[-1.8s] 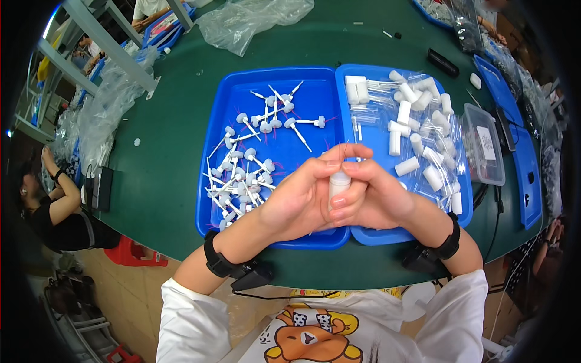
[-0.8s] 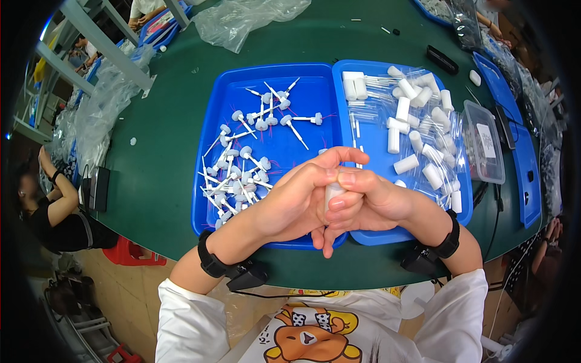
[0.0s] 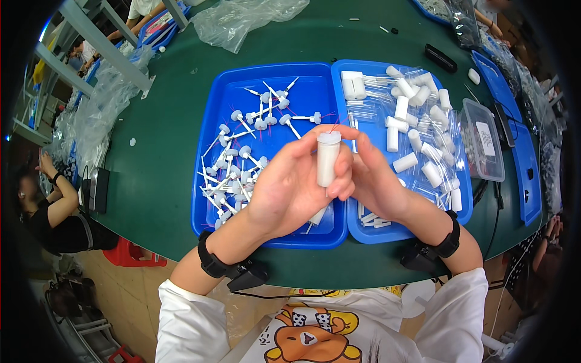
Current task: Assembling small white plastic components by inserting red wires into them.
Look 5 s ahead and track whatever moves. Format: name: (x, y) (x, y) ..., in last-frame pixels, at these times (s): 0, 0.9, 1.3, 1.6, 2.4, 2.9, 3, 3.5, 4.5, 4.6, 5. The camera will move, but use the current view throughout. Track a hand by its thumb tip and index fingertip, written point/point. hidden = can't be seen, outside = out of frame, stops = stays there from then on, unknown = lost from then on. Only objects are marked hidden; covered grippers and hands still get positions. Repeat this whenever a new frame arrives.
white cylinder assembly with grey cap: (328, 160) (334, 171) (325, 179) (325, 181) (327, 183) (333, 174) (333, 176) (334, 178) (330, 179) (327, 172) (331, 170)
left hand: (306, 125)/(349, 128) (327, 151)/(351, 154) (346, 178)/(353, 176) (351, 181)/(350, 182) (351, 190)/(349, 184) (317, 138)/(350, 142) (318, 142)/(351, 143) (333, 152)/(351, 148) (322, 146)/(349, 146) (318, 140)/(344, 148) (316, 136)/(343, 147)
right hand: (359, 123)/(320, 169) (342, 144)/(322, 164) (330, 177)/(309, 181) (329, 187)/(308, 182) (326, 195)/(309, 184) (356, 123)/(316, 152) (355, 121)/(313, 150) (354, 127)/(317, 160) (343, 151)/(321, 170) (349, 141)/(331, 176) (351, 134)/(328, 157)

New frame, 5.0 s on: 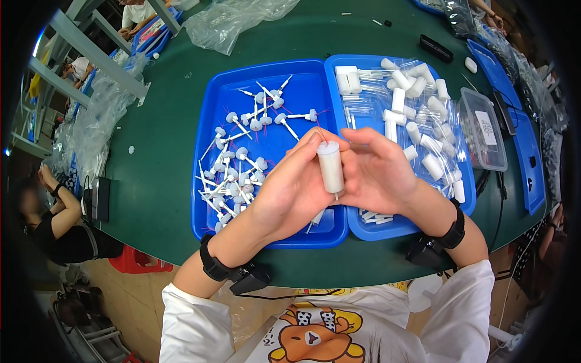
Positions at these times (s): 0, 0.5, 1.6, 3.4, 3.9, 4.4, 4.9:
white cylinder assembly with grey cap: (330, 167) (331, 182) (335, 154) (294, 191) stops
grey-capped stem with red wires: hidden hidden hidden hidden (264, 166) (293, 128) (290, 105)
left hand: (313, 134)/(341, 143) (323, 153)/(349, 146) (328, 151)/(343, 117) (254, 184)/(271, 174) (259, 174)/(262, 168) (281, 125)/(279, 129) (277, 118)/(289, 118)
right hand: (349, 129)/(326, 154) (340, 158)/(322, 170) (357, 129)/(352, 154) (342, 132)/(334, 133) (340, 137)/(338, 134) (345, 141)/(364, 122) (369, 150)/(361, 120)

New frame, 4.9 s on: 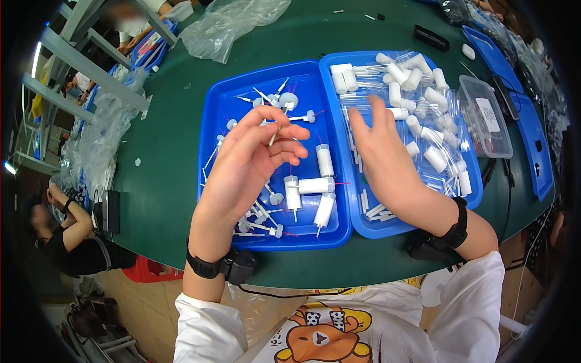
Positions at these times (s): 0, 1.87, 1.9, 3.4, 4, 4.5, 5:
grey-capped stem with red wires: (283, 110) (345, 123) (345, 123) (325, 140) (329, 143) (322, 140) (323, 137)
white cotton cylinder: hidden (344, 200) (341, 198) (326, 159) (330, 164) (323, 158) (321, 152)
left hand: (271, 123)/(283, 122) (342, 214)/(346, 192) (341, 212)/(344, 191) (323, 161)/(324, 138) (327, 164)/(318, 123) (322, 161)/(310, 122) (325, 158)/(307, 141)
right hand: (369, 147)/(359, 118) (352, 106)/(326, 111) (353, 104)/(327, 110) (327, 145)/(322, 134) (325, 147)/(330, 137) (332, 136)/(316, 132) (333, 137)/(319, 128)

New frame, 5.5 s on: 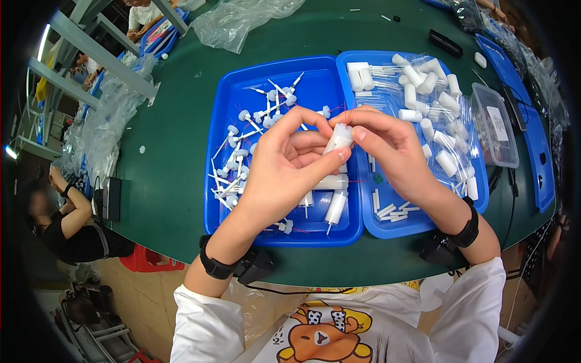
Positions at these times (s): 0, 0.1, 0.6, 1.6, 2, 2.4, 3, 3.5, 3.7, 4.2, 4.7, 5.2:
grey-capped stem with red wires: (344, 132) (344, 131) (349, 132) (372, 117) (360, 134) (373, 119) (364, 132) (401, 106) (393, 113) (374, 130) (361, 136) (361, 143)
white cotton cylinder: (338, 144) (337, 143) (338, 137) (358, 125) (350, 143) (372, 125) (361, 136) (379, 116) (368, 113) (349, 130) (341, 140) (341, 148)
clear plastic tube: hidden hidden hidden hidden hidden hidden (324, 112) (322, 126) (318, 133) (314, 134) (320, 143) (324, 154)
left hand: (346, 154)/(330, 133) (345, 153)/(330, 132) (335, 144)/(329, 130) (279, 119)/(280, 115) (293, 128)/(292, 124) (297, 132)/(297, 130) (316, 130)/(322, 125) (322, 134)/(322, 114) (327, 143)/(330, 118) (330, 147)/(327, 121) (331, 153)/(328, 132) (340, 169)/(329, 158)
right hand: (354, 133)/(336, 121) (355, 134)/(336, 121) (342, 145)/(335, 127) (352, 123)/(350, 116) (344, 145)/(343, 139) (365, 122)/(377, 115) (348, 138)/(352, 123) (375, 109)/(377, 101) (367, 122)/(370, 98) (350, 147)/(346, 118) (345, 150)/(338, 127) (342, 160)/(334, 137)

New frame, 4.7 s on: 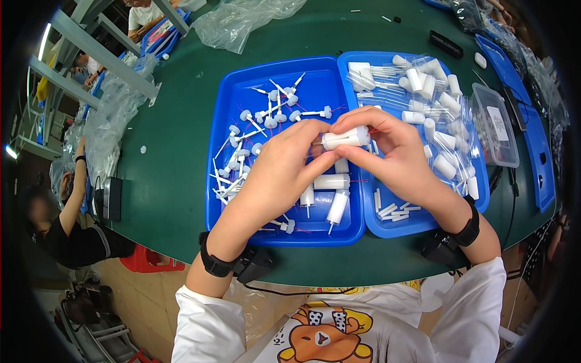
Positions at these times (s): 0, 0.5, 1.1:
grey-capped stem with red wires: (363, 135) (363, 142) (350, 127)
left hand: (333, 153)/(330, 132) (342, 169)/(331, 157) (344, 155)/(347, 144)
right hand: (347, 150)/(340, 127) (344, 160)/(336, 136) (345, 150)/(328, 104)

